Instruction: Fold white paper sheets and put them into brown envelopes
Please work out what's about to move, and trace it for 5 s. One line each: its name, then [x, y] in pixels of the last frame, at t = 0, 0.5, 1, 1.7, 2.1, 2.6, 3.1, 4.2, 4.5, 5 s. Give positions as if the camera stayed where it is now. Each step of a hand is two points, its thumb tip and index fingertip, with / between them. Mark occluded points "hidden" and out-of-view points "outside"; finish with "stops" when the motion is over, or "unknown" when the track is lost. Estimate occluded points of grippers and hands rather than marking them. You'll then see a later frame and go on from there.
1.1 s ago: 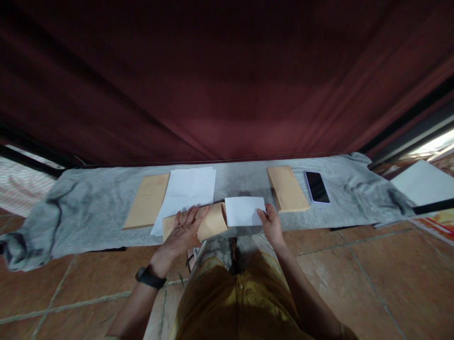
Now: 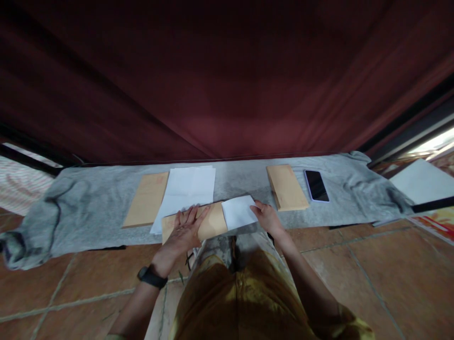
brown envelope: [197, 224] [198, 224] [199, 221] [203, 223] [205, 224] [206, 223] [210, 224] [215, 220] [222, 208] [242, 194]
left hand: [195, 242]/[205, 209] [195, 239]/[206, 209] [199, 237]/[206, 208] [201, 239]/[209, 209] [205, 242]/[212, 210] [206, 241]/[214, 209] [210, 241]/[219, 211] [211, 236]/[225, 209] [219, 225]/[235, 205] [238, 224]/[253, 210]
right hand: [251, 208]/[249, 211] [254, 210]/[250, 210] [253, 215]/[249, 217] [248, 216]/[244, 220] [249, 217]/[245, 220] [246, 219]/[245, 223] [240, 224]/[238, 230] [240, 225]/[240, 222] [246, 218]/[244, 217] [248, 214]/[246, 211]

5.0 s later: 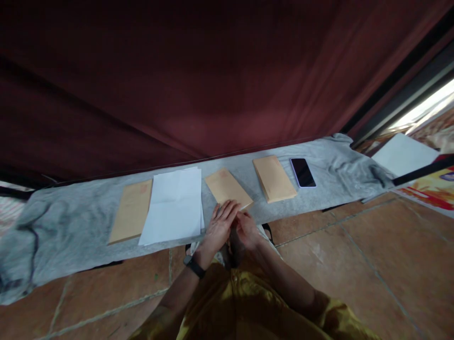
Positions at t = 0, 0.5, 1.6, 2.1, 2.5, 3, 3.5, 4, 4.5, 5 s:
left hand: [227, 223]/[241, 206] [230, 225]/[233, 214] [232, 224]/[237, 212] [243, 233]/[245, 220] [243, 235]/[243, 220] [240, 237]/[235, 219] [234, 235]/[234, 218] [234, 236]/[231, 219] [233, 234]/[227, 220] [227, 217]/[219, 215]
right hand: [236, 212]/[234, 209] [239, 219]/[239, 218] [246, 207]/[247, 205] [242, 220]/[236, 214] [242, 224]/[236, 211] [249, 221]/[243, 210] [240, 228]/[234, 216] [244, 222]/[238, 210] [249, 219]/[244, 206] [249, 219]/[244, 206]

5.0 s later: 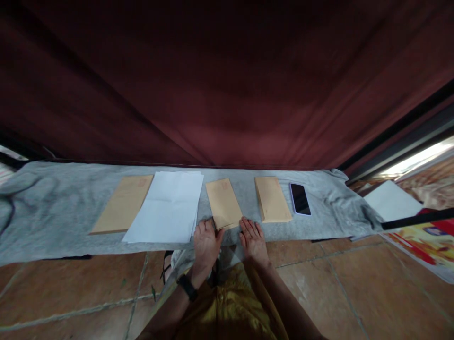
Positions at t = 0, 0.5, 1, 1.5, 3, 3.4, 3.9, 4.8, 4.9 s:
brown envelope: [224, 203] [224, 203] [224, 203] [237, 195] [234, 205] [247, 196] [273, 190] [274, 197] [274, 198]
left hand: [220, 228]/[213, 225] [220, 228]/[215, 226] [229, 226]/[223, 229] [231, 219]/[228, 223] [234, 230]/[229, 232] [247, 225]/[242, 225] [270, 214]/[266, 210] [268, 220]/[265, 213] [267, 220]/[264, 213]
right hand: [242, 235]/[240, 221] [242, 235]/[239, 221] [241, 234]/[240, 218] [244, 221]/[240, 222] [246, 228]/[249, 233] [256, 223]/[257, 228] [279, 212]/[282, 220] [279, 215]/[279, 223] [279, 215]/[279, 223]

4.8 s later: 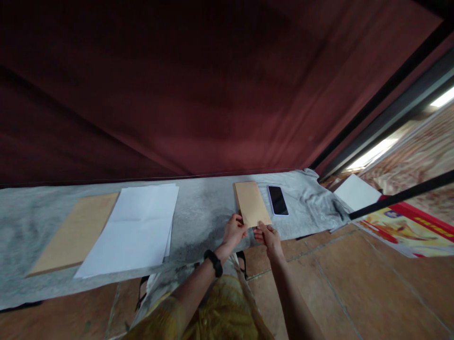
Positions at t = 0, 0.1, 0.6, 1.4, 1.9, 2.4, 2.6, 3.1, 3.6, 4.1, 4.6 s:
creased white paper sheet: [135, 228] [135, 228] [135, 228] [135, 228] [135, 226] [198, 223] [203, 225] stops
left hand: [247, 227]/[244, 221] [247, 227]/[244, 220] [233, 235]/[234, 230] [142, 270]/[134, 255] [142, 270]/[134, 253] [158, 265]/[155, 245] [181, 254]/[184, 238] [204, 249]/[205, 233] [211, 240]/[214, 224] [199, 242]/[196, 227] [189, 247]/[187, 232]
right hand: [258, 220]/[259, 229] [257, 220]/[259, 229] [260, 222]/[258, 229] [181, 250]/[182, 251] [156, 251]/[158, 253] [223, 247]/[224, 247] [231, 250]/[231, 252] [234, 246]/[233, 249] [212, 236]/[211, 225] [221, 236]/[220, 223] [227, 242]/[226, 230]

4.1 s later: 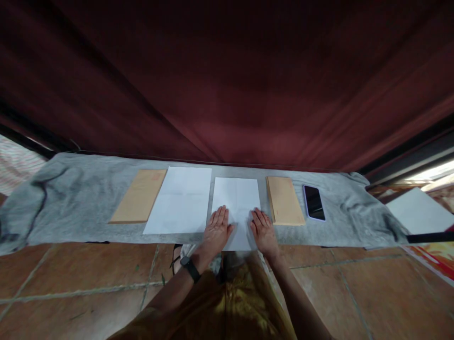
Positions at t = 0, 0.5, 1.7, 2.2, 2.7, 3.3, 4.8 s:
left hand: [231, 226]/[229, 211] [222, 228]/[221, 214] [215, 233]/[218, 220] [216, 220]/[216, 222] [216, 216]/[213, 201] [217, 215]/[215, 200] [231, 239]/[224, 222]
right hand: [252, 225]/[251, 213] [258, 232]/[257, 220] [273, 251]/[271, 242] [280, 222]/[274, 217] [260, 229]/[260, 215] [240, 234]/[237, 221] [256, 240]/[255, 225]

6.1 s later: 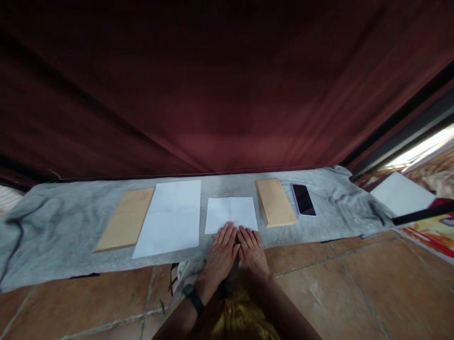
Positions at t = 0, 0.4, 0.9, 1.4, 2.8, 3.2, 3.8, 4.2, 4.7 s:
left hand: [235, 245]/[236, 229] [234, 249]/[236, 232] [236, 249]/[236, 232] [234, 249]/[235, 233] [222, 248]/[219, 232] [225, 251]/[219, 232] [219, 227]/[218, 216] [232, 206]/[232, 197] [228, 205]/[227, 205]
right hand: [240, 247]/[236, 232] [238, 239]/[233, 228] [229, 221]/[227, 211] [229, 223]/[228, 212] [232, 249]/[232, 232] [246, 248]/[245, 231] [253, 236]/[252, 227] [248, 245]/[245, 239] [246, 240]/[245, 238]

